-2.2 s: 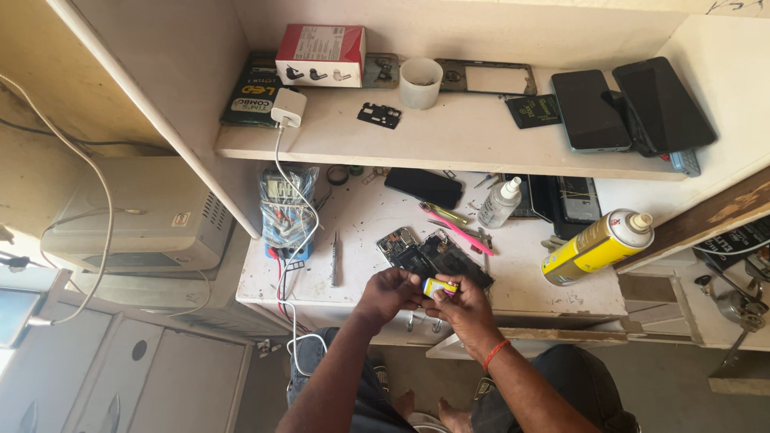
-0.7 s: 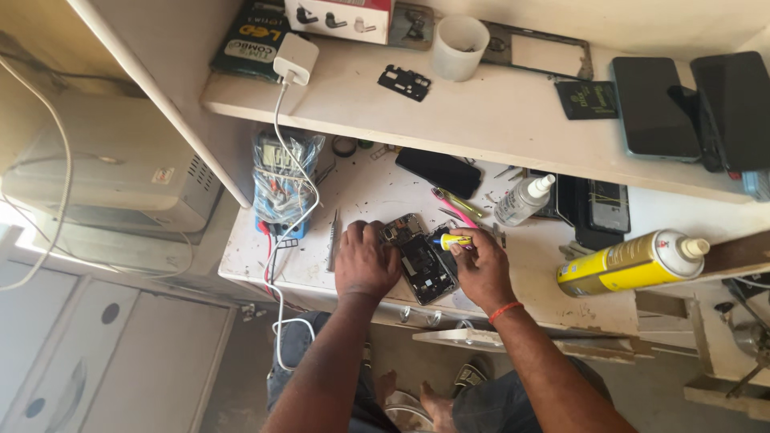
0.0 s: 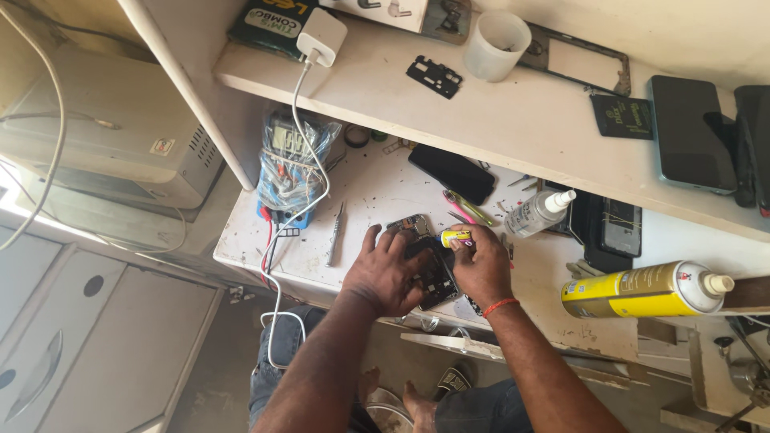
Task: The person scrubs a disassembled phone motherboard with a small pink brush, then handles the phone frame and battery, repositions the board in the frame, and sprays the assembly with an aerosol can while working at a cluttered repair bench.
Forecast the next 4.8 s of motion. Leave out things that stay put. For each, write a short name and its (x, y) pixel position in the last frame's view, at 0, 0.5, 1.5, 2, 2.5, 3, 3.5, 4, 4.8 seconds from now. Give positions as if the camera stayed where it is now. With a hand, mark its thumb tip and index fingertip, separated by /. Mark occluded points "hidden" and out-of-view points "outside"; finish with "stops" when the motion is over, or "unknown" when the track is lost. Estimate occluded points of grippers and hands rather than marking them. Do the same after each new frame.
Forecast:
left hand: (419, 293)/(426, 251) (419, 292)/(426, 248) (418, 292)/(425, 248) (418, 291)/(426, 247) (419, 287)/(426, 230) (419, 284)/(434, 234) (417, 284)/(432, 232) (406, 264)/(401, 218) (400, 249)/(383, 216)
right hand: (455, 242)/(454, 228) (457, 242)/(455, 229) (456, 242)/(453, 229) (459, 245)/(453, 231) (466, 249)/(455, 235) stops

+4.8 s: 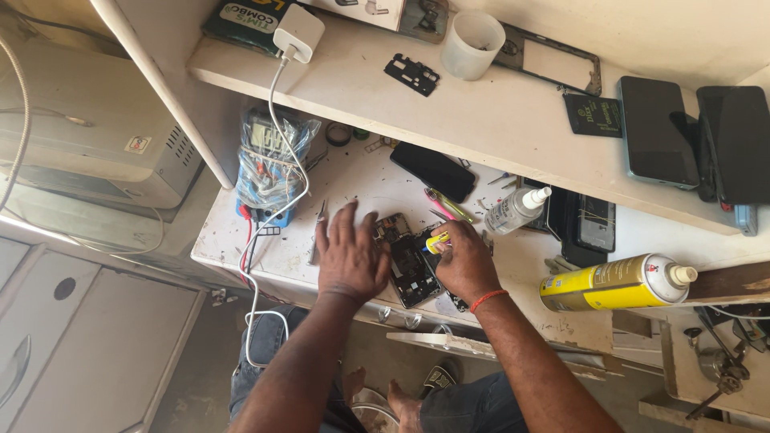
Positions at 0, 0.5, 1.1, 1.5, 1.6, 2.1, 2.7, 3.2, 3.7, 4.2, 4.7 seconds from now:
small yellow glue tube: (438, 242) (437, 243) (438, 244) (434, 245) (435, 245) (433, 249) (442, 258) (440, 249) (439, 248) (440, 252) (444, 260)
left hand: (384, 247)/(367, 215) (388, 249)/(381, 239) (412, 283)/(421, 233) (415, 283)/(421, 233) (414, 282)/(419, 236) stops
right hand: (450, 250)/(438, 233) (451, 251)/(439, 234) (448, 251)/(440, 236) (447, 255)/(436, 236) (446, 255)/(435, 236) (446, 258)/(435, 240) (453, 268)/(444, 249) (450, 258)/(440, 239) (451, 256)/(441, 238) (453, 261)/(443, 240) (455, 269)/(447, 249)

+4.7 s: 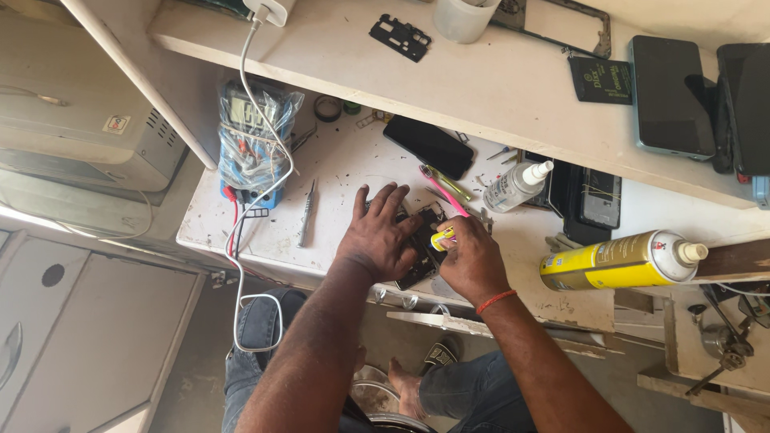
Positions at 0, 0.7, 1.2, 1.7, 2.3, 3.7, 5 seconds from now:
small yellow glue tube: (443, 238) (448, 244) (453, 250) (457, 256) (462, 265) (469, 273) (477, 283)
right hand: (453, 247)/(446, 227) (460, 255)/(450, 234) (462, 261)/(454, 240) (468, 265)/(461, 244) (473, 274)/(464, 255) (479, 283)/(470, 263) (485, 293)/(478, 275)

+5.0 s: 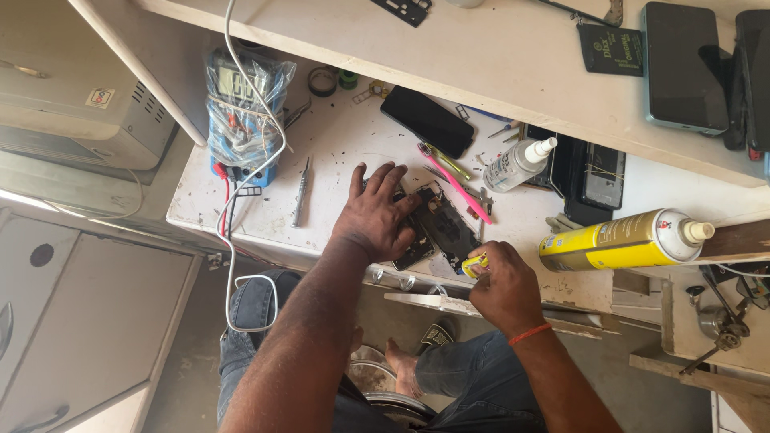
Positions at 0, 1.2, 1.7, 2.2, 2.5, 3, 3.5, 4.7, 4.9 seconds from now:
small yellow glue tube: (475, 263) (489, 261) (479, 259) (475, 258) (479, 258) (486, 257) (509, 246) (486, 253) (483, 254)
left hand: (408, 234)/(416, 197) (409, 234)/(418, 198) (412, 239)/(424, 193) (425, 286)/(451, 245) (424, 288)/(451, 247) (426, 287)/(453, 248) (428, 287)/(454, 248) (437, 297)/(460, 252) (437, 297)/(460, 252)
right hand: (483, 273)/(476, 255) (497, 266)/(490, 253) (487, 264)/(482, 250) (484, 264)/(480, 249) (487, 265)/(483, 249) (496, 267)/(488, 250) (500, 245)/(501, 241) (515, 214)/(495, 236) (512, 213)/(492, 238)

